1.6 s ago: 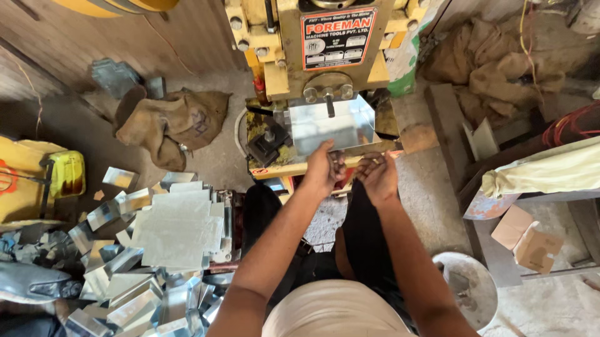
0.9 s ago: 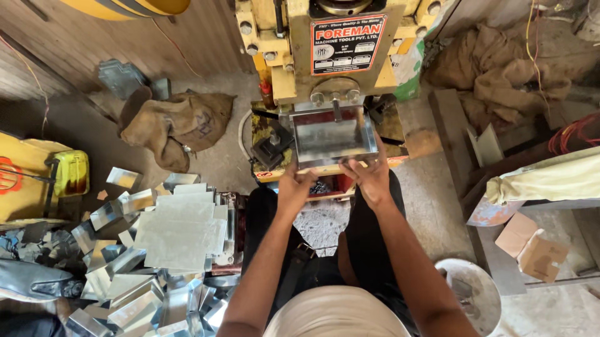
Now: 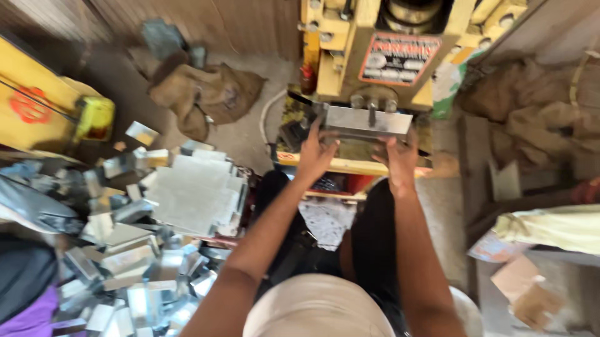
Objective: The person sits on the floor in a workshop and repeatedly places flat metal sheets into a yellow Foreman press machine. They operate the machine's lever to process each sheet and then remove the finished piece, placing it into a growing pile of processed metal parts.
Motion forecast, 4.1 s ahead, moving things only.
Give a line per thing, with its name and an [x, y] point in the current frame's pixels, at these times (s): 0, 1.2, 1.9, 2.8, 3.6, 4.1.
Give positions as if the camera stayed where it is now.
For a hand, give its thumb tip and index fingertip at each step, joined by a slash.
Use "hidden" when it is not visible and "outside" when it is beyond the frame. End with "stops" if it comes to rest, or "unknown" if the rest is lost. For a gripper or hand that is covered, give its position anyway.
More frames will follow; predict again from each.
notched metal sheet: [367, 124] [85, 303] hidden hidden hidden hidden
notched metal sheet: [191, 192] [191, 192] [179, 202] [343, 165] [353, 151] [351, 153]
left hand: [333, 142]/[318, 118] [201, 199]/[176, 194] [163, 219]/[136, 228] [310, 175]/[310, 165] [303, 162]/[314, 163] [302, 162]/[326, 167]
right hand: [390, 136]/[399, 125] [302, 204]/[293, 204] [326, 211]/[320, 211] [387, 193]/[377, 184] [412, 162]/[392, 154] [390, 145]/[383, 145]

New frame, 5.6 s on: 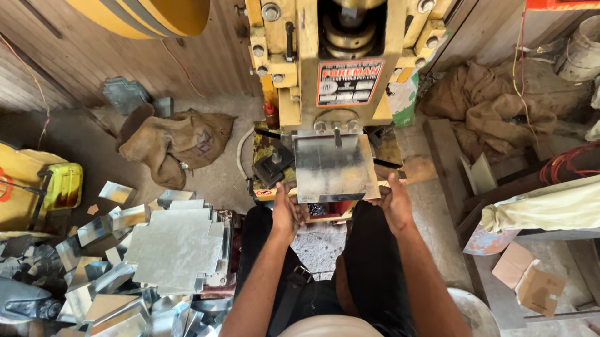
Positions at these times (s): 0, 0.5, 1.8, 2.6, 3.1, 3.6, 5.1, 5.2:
notched metal sheet: [335, 168] [337, 162] [341, 142] [352, 185] [334, 153] [336, 146] hidden hidden
left hand: [276, 183]/[303, 184] [284, 181]/[305, 176] [337, 158]/[343, 169] [309, 175]/[326, 181] [313, 175]/[296, 156] [309, 169]/[290, 171] [166, 274]/[140, 289] [171, 274]/[159, 286]
right hand: [393, 173]/[374, 175] [376, 155]/[368, 155] [368, 186]/[351, 189] [388, 175]/[376, 168] [348, 173]/[370, 153] [350, 167]/[374, 149] [316, 222]/[309, 220] [318, 220]/[311, 218]

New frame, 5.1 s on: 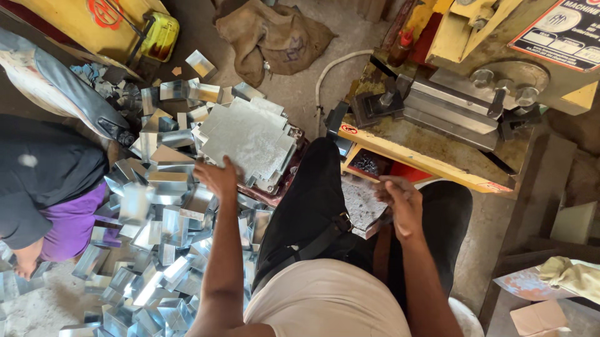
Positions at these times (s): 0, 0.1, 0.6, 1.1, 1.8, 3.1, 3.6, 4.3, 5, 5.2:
notched metal sheet: [246, 139] [246, 139] [266, 113] [433, 164] [436, 148] [438, 147] [461, 129] [434, 137] [456, 118] [448, 122]
left hand: [227, 160]/[202, 162] [229, 162]/[215, 167] [255, 137]/[240, 129] [388, 165]/[386, 153] [383, 134]/[393, 142] [392, 159]/[393, 154] [373, 132]/[392, 146] [398, 146]/[401, 141] [424, 166]/[415, 163] [443, 138]/[439, 157]
right hand: [388, 183]/[381, 178] [391, 182]/[384, 178] [394, 189]/[387, 181] [451, 196]/[452, 184] [508, 173]/[487, 156] [467, 191]/[476, 180] [522, 179]/[496, 165] [436, 172]/[430, 169] [448, 173]/[440, 168] [466, 178]/[441, 171]

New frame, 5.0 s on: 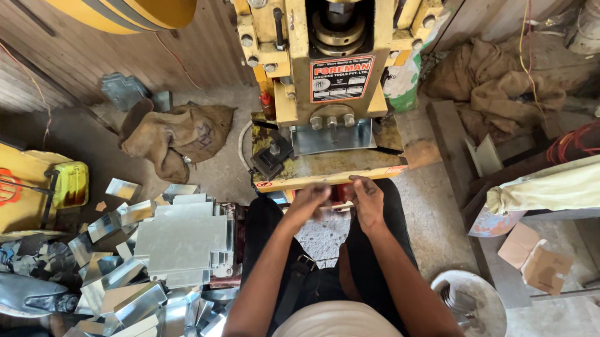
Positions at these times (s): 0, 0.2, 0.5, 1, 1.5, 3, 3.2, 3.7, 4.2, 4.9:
notched metal sheet: [333, 138] [329, 143] [334, 148] [345, 159] [331, 139] [195, 242] [114, 300] hidden hidden hidden
notched metal sheet: [181, 242] [181, 242] [181, 242] [181, 242] [181, 242] [181, 242] [181, 242] [170, 244] [157, 228] [340, 169]
left hand: [330, 188]/[328, 185] [334, 156]/[343, 171] [342, 167]/[346, 177] [291, 171]/[299, 159] [305, 166]/[292, 148] [300, 238]/[300, 229] [234, 217]/[228, 212] [156, 277]/[148, 291] [160, 248]/[146, 250] [312, 198]/[312, 196]
right hand: [356, 179]/[350, 177] [372, 176]/[353, 179] [391, 168]/[367, 170] [369, 168]/[379, 152] [353, 161]/[371, 141] [265, 240]/[255, 228] [265, 235]/[258, 233] [336, 213]/[329, 211] [330, 218]/[325, 211] [381, 192]/[377, 178]

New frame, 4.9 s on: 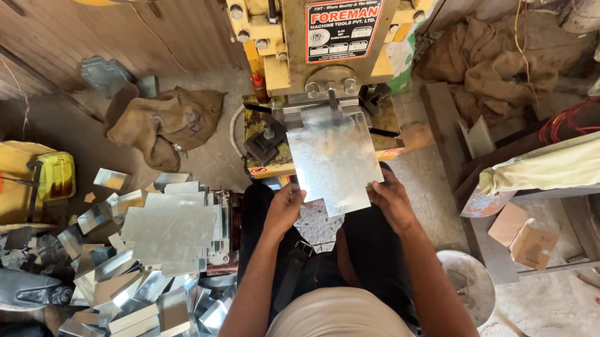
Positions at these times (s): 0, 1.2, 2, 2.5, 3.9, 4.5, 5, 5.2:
notched metal sheet: [334, 161] [330, 142] [339, 154] [326, 148] [326, 137] [328, 125] [345, 126] [340, 167]
left hand: [305, 191]/[306, 190] [282, 159]/[306, 159] [302, 177]/[304, 171] [290, 171]/[297, 165] [298, 162]/[292, 145] [319, 186]/[322, 180] [341, 142]/[345, 155] [299, 156]/[319, 161]
right hand: [375, 183]/[371, 169] [379, 127]/[364, 129] [377, 179]/[382, 159] [373, 156]/[366, 157] [327, 169]/[326, 170] [333, 165]/[333, 163] [393, 143]/[365, 144] [392, 140]/[361, 136]

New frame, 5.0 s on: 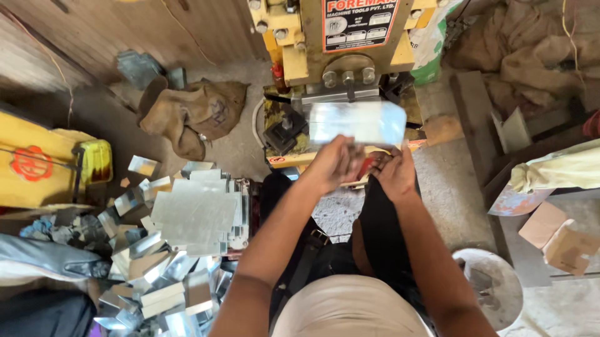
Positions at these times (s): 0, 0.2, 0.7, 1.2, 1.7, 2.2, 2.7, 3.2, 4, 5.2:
notched metal sheet: [356, 124] [351, 166] [340, 138] [339, 123] [352, 110] [347, 157] [194, 248] hidden hidden hidden
notched metal sheet: [192, 219] [192, 219] [192, 219] [192, 219] [192, 219] [192, 219] [192, 219] [192, 219] [230, 189] [339, 153]
left hand: [351, 141]/[356, 154] [310, 155]/[330, 160] [323, 178]/[306, 157] [311, 150]/[299, 133] [321, 135]/[297, 121] [325, 202]/[308, 178] [287, 235]/[285, 225] [176, 246]/[148, 259] [206, 208]/[187, 200] [304, 172]/[304, 166]
right hand: [406, 142]/[376, 143] [403, 139]/[372, 135] [372, 154]/[374, 143] [362, 143]/[380, 123] [369, 132]/[398, 108] [385, 153]/[383, 146] [270, 245]/[263, 248] [314, 212]/[308, 214] [327, 218]/[328, 185] [381, 145]/[381, 133]

